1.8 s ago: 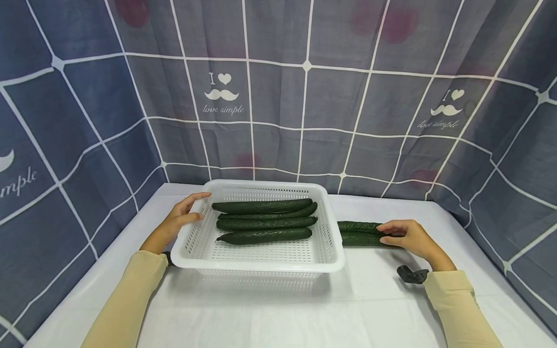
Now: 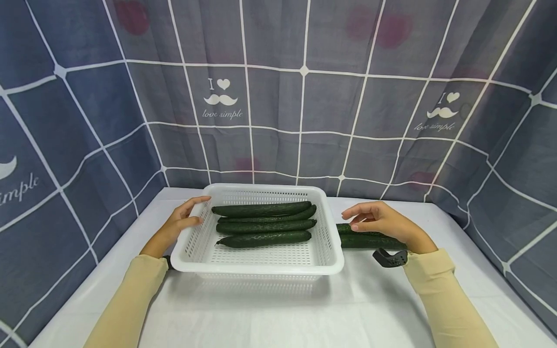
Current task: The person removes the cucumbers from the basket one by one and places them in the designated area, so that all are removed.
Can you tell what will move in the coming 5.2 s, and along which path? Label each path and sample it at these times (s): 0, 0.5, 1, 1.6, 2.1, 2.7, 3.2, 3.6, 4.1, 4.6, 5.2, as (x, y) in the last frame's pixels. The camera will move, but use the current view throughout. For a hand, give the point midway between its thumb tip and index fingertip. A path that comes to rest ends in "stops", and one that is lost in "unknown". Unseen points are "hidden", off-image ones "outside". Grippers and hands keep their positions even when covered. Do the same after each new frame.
right hand: (347, 225) (339, 218) (330, 210) (315, 196) (303, 187) (288, 185) (277, 189) (270, 194) (268, 202) (268, 207) (267, 210)

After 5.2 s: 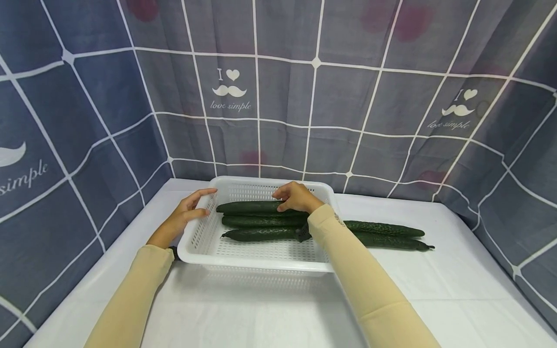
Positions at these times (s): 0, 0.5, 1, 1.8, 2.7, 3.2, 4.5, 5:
thick dark green cucumber: (265, 207) (264, 209) (264, 208) (264, 202) (266, 196) (271, 195) (311, 202) (327, 211)
right hand: (273, 205) (271, 208) (272, 209) (271, 202) (277, 196) (287, 195) (335, 205) (349, 214)

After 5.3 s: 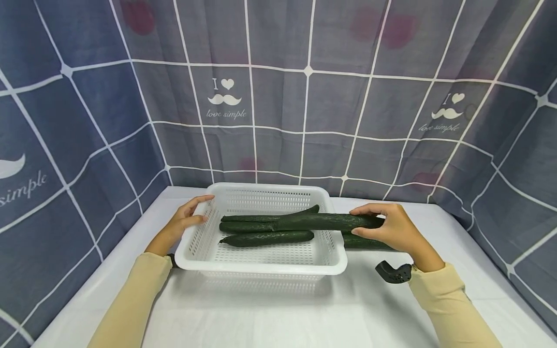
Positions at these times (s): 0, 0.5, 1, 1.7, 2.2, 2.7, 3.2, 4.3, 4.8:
thick dark green cucumber: (331, 221) (345, 231) (363, 236) (380, 238) (391, 238) (389, 242) (378, 249) (370, 253) (371, 252)
right hand: (351, 225) (365, 234) (383, 241) (401, 243) (415, 244) (418, 247) (402, 254) (388, 258) (388, 258)

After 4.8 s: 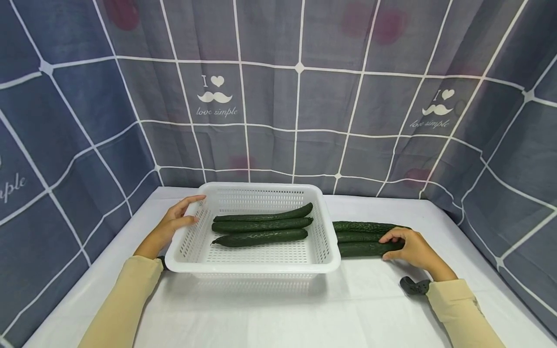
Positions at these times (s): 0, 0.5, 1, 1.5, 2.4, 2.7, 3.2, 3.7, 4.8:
right hand: (381, 254) (380, 246) (376, 240) (367, 238) (348, 225) (341, 217) (327, 206) (313, 195) (290, 190)

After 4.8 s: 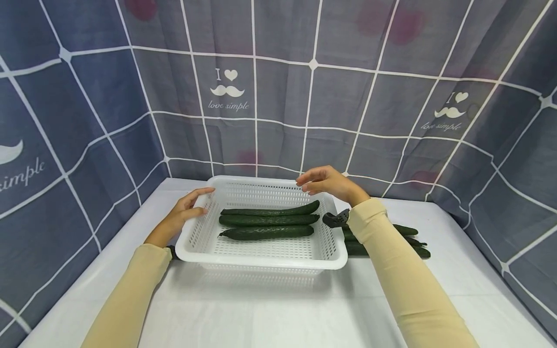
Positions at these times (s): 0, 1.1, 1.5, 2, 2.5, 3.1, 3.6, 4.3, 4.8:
right hand: (299, 186) (277, 191) (274, 195) (274, 205) (275, 211) stops

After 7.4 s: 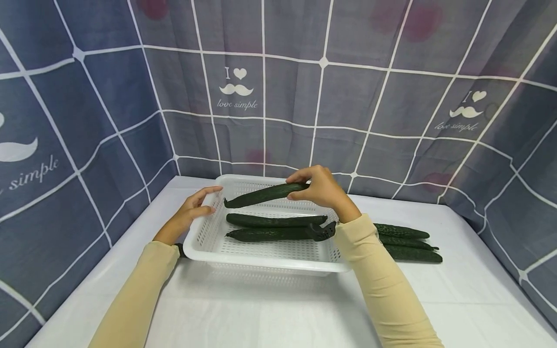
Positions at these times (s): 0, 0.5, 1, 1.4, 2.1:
curved dark green cucumber with hooked tip: (273, 192) (281, 192) (293, 193) (304, 195) (327, 204)
right hand: (285, 191) (298, 190) (314, 191) (326, 194) (350, 204)

